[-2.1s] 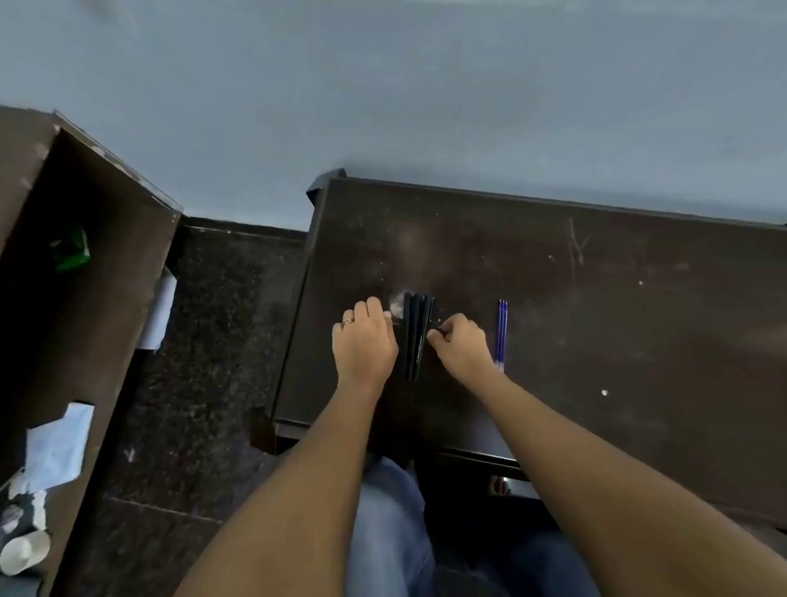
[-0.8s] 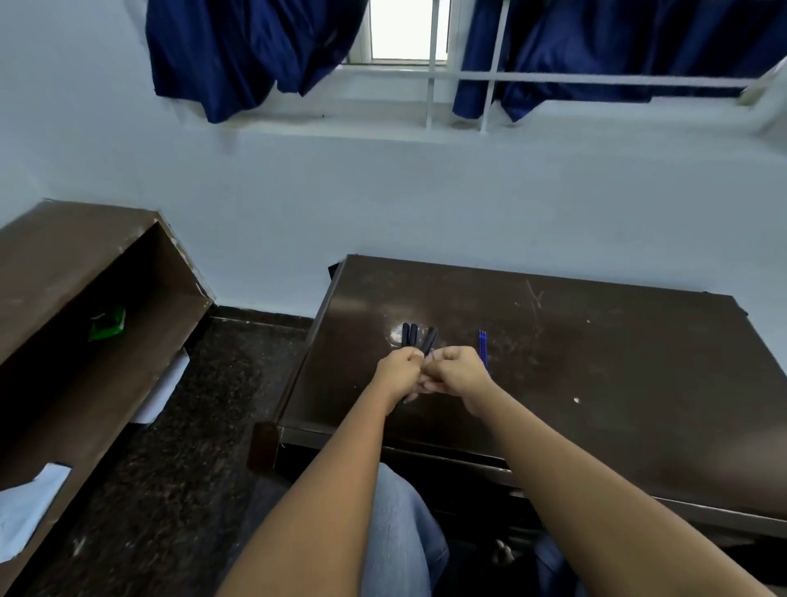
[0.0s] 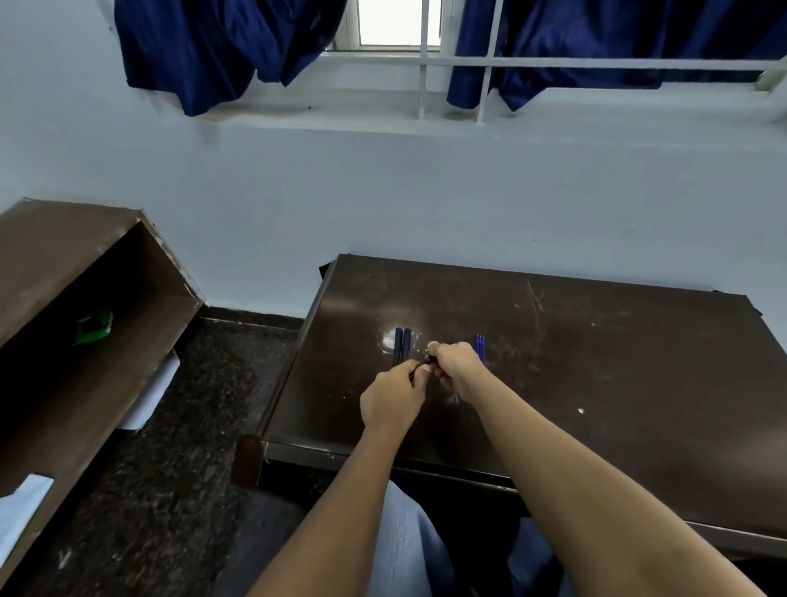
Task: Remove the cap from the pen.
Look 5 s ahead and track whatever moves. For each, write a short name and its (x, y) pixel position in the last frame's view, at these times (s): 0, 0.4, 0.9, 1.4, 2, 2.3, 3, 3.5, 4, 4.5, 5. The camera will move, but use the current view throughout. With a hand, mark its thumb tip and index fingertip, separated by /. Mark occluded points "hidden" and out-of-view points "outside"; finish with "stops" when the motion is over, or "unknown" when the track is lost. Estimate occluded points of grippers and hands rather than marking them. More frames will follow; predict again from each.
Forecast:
black pen barrel: (418, 368) (390, 361) (404, 362) (421, 361) (425, 333) (426, 329) (427, 330) (421, 335) (415, 341) (404, 338) (408, 343)
black pen cap: (432, 359) (430, 370) (427, 382) stops
blue-tipped pen grip section: hidden (393, 344) (416, 343) (439, 342) (437, 314) (442, 309) (440, 312) (433, 320) (458, 315) (428, 355) (428, 356)
blue ink cartridge: hidden hidden hidden hidden hidden hidden hidden hidden (432, 319) (415, 313) (415, 316)
left hand: (422, 360)/(421, 370) (386, 363)/(398, 374) (403, 367)/(413, 377) (424, 361)/(427, 372) (421, 329)/(435, 351) (427, 326)/(437, 342) (423, 329)/(429, 336) (420, 331)/(425, 334) (411, 334)/(421, 336) (398, 334)/(408, 332) (402, 341)/(411, 339)
right hand: (433, 348)/(429, 361) (414, 377)/(437, 384) (413, 335)/(420, 364) (425, 340)/(430, 356) (431, 321)/(420, 316) (430, 317)/(430, 315) (433, 323)/(431, 314) (431, 320)/(428, 316) (453, 316)/(455, 308) (431, 360)/(428, 357) (426, 335)/(424, 340)

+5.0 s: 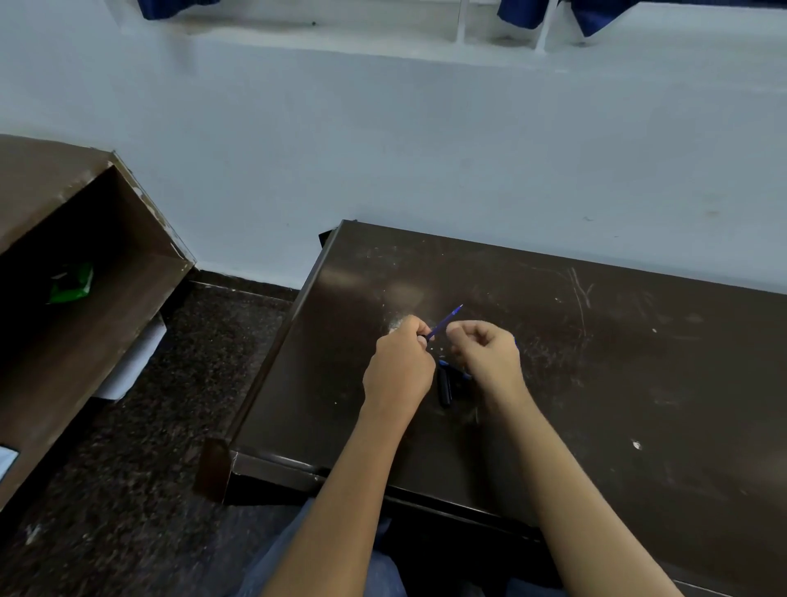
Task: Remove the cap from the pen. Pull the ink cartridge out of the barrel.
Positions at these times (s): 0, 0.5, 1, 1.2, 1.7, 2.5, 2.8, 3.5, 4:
black pen barrel: (424, 340) (425, 337) (422, 327) (420, 331) (421, 334) (417, 321) (426, 329) (438, 331) (444, 321)
blue ink cartridge: (444, 321) (462, 270) (436, 282) (433, 285) (435, 288) (448, 292) stops
blue ink cartridge: (512, 364) (512, 364) (512, 364) (512, 364) (512, 364) (512, 364) (510, 375) (521, 297) (491, 305)
left hand: (417, 336)/(429, 333) (421, 338)/(435, 336) (414, 330)/(428, 323) (412, 333)/(426, 327) (412, 335)/(426, 327) (412, 322)/(418, 317) (422, 328)/(428, 325) (427, 330)/(447, 337) (437, 320)/(457, 323)
right hand: (450, 328)/(446, 333) (469, 263)/(463, 256) (447, 281)/(445, 280) (446, 285)/(441, 285) (448, 287)/(441, 287) (493, 342)/(514, 347) (495, 361)/(519, 364) (519, 285)/(506, 289) (480, 298)/(465, 299)

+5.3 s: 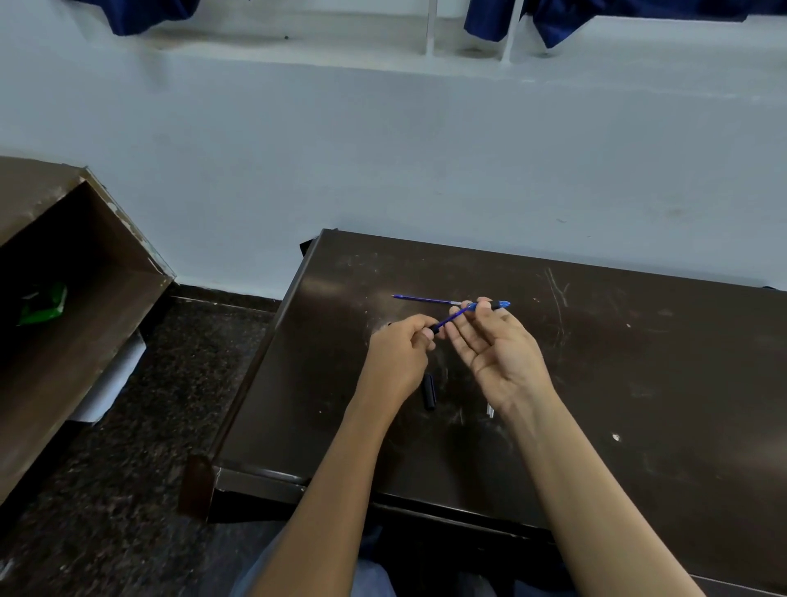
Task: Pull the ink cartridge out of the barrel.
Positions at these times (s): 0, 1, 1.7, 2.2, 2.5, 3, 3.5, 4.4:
blue-tipped pen grip section: (492, 305) (484, 302) (466, 310) (460, 308) (457, 311) stops
left hand: (420, 326)/(435, 317) (419, 318)/(432, 342) (430, 334)/(428, 336) (426, 316)/(430, 335) (427, 326)/(425, 330) (427, 319)/(427, 333) stops
right hand: (476, 304)/(470, 302) (465, 309)/(462, 302) (451, 315)/(444, 307) (445, 312)/(449, 319) (443, 316)/(445, 320) (438, 317)/(439, 318) stops

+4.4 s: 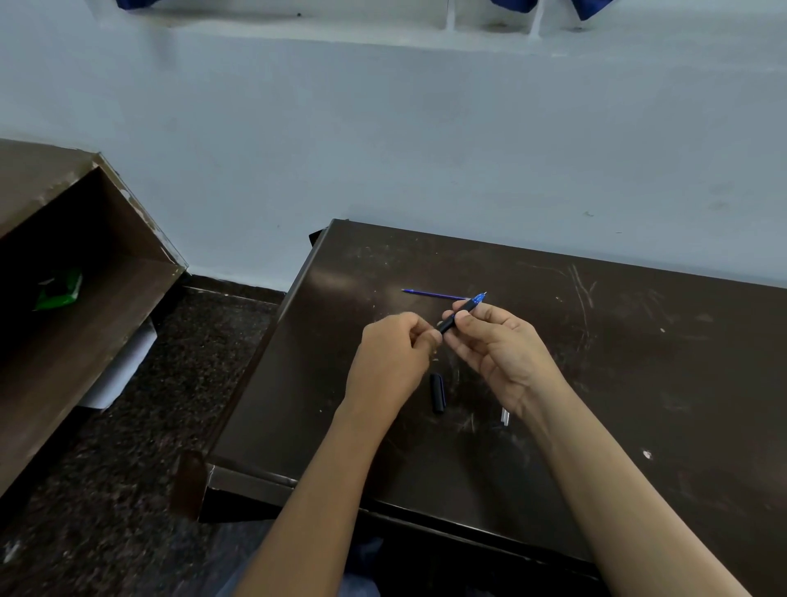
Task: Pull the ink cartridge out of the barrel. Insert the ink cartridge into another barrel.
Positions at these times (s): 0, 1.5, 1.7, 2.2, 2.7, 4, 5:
black pen barrel: (434, 332) (425, 336) (405, 341) (403, 342) (419, 349) (429, 355) (449, 392)
black pen cap: (438, 394) (438, 394) (438, 394) (438, 398) (488, 316) (457, 327) (452, 347)
blue-tipped pen grip section: (469, 306) (459, 306) (434, 316) (437, 319) (454, 328) hidden hidden
left hand: (435, 328)/(435, 334) (426, 338)/(435, 342) (398, 338)/(408, 342) (405, 341)/(404, 346) (420, 343)/(422, 336) (424, 351)/(427, 356) (427, 364)/(411, 351)
right hand: (454, 317)/(450, 310) (450, 310)/(446, 301) (437, 373)/(432, 340) (439, 389)/(432, 379) (499, 305)/(502, 300) (452, 320)/(459, 302) (452, 363)/(458, 352)

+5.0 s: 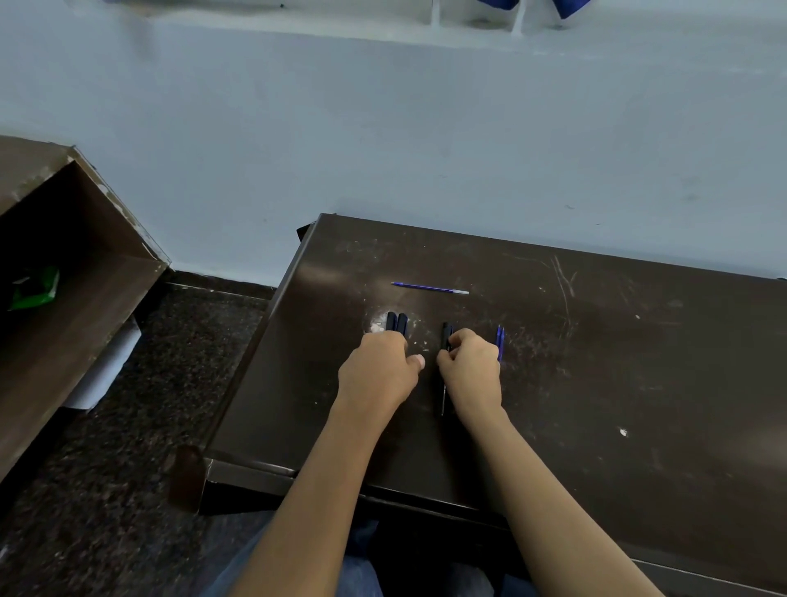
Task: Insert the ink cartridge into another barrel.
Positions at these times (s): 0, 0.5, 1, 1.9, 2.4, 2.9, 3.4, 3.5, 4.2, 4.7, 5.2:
black pen barrel: hidden hidden (401, 348) (390, 339) (409, 341) (400, 334) (390, 326) (389, 328) (390, 328) (404, 331) (407, 326)
black pen cap: (402, 324) (402, 324) (402, 324) (391, 302) (421, 334) (422, 325) (428, 363) (415, 379) (408, 393) stops
blue-tipped pen grip section: hidden hidden hidden hidden hidden hidden (401, 315) (401, 315) (411, 314) (424, 316) (427, 312)
left hand: (421, 353)/(405, 341) (414, 346)/(401, 341) (388, 333)/(386, 332) (385, 313)/(384, 334) (411, 332)/(410, 351) (418, 324)/(411, 333) (385, 316)/(386, 326) (385, 317)/(383, 320) (400, 324)/(394, 341) (405, 326)/(407, 346) (404, 320)/(410, 341)
right hand: (445, 351)/(450, 341) (441, 345)/(450, 336) (392, 357)/(397, 354) (384, 362)/(376, 357) (420, 311)/(415, 340) (431, 307)/(416, 321) (430, 369)/(423, 360) (424, 380)/(416, 367) (406, 320)/(405, 344) (405, 313)/(410, 327) (410, 312)/(403, 315)

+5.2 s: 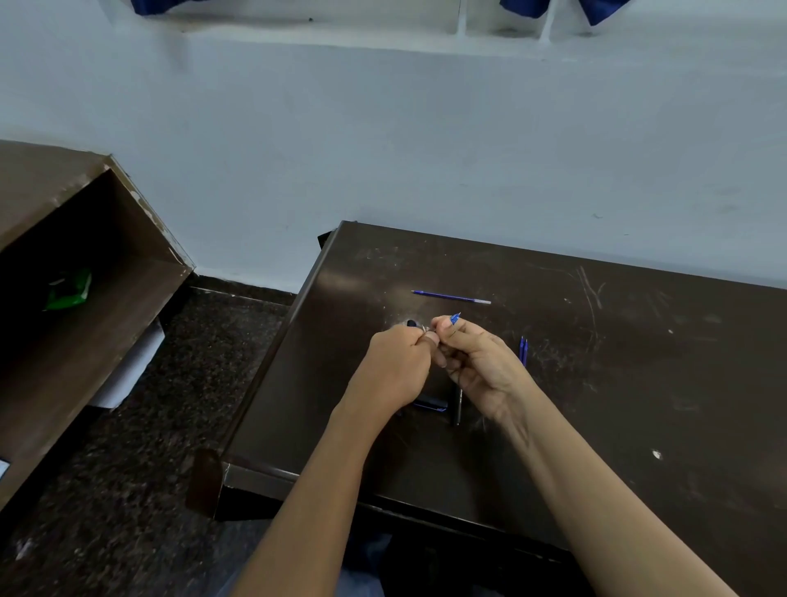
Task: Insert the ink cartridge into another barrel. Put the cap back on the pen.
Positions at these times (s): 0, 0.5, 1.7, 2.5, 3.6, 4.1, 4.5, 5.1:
black pen barrel: (429, 336) (437, 345) (420, 331) (420, 338) (422, 343) (393, 332) (395, 332) (410, 345)
blue-tipped pen grip section: (450, 322) (458, 315) (441, 316) (443, 327) (448, 328) (432, 364) (422, 388) (424, 392)
blue ink cartridge: hidden hidden hidden hidden hidden (409, 319) (414, 316) (430, 331)
left hand: (426, 330)/(432, 351) (441, 325)/(460, 355) (426, 322)/(422, 334) (428, 331)/(420, 344) (424, 334)/(425, 342) (384, 326)/(392, 324) (389, 324)/(397, 320) (407, 341)/(416, 341)
right hand: (433, 321)/(426, 325) (449, 316)/(436, 309) (437, 324)/(426, 321) (427, 333)/(421, 325) (441, 339)/(436, 310) (457, 342)/(446, 314) (438, 386)/(423, 378) (415, 341)/(406, 342)

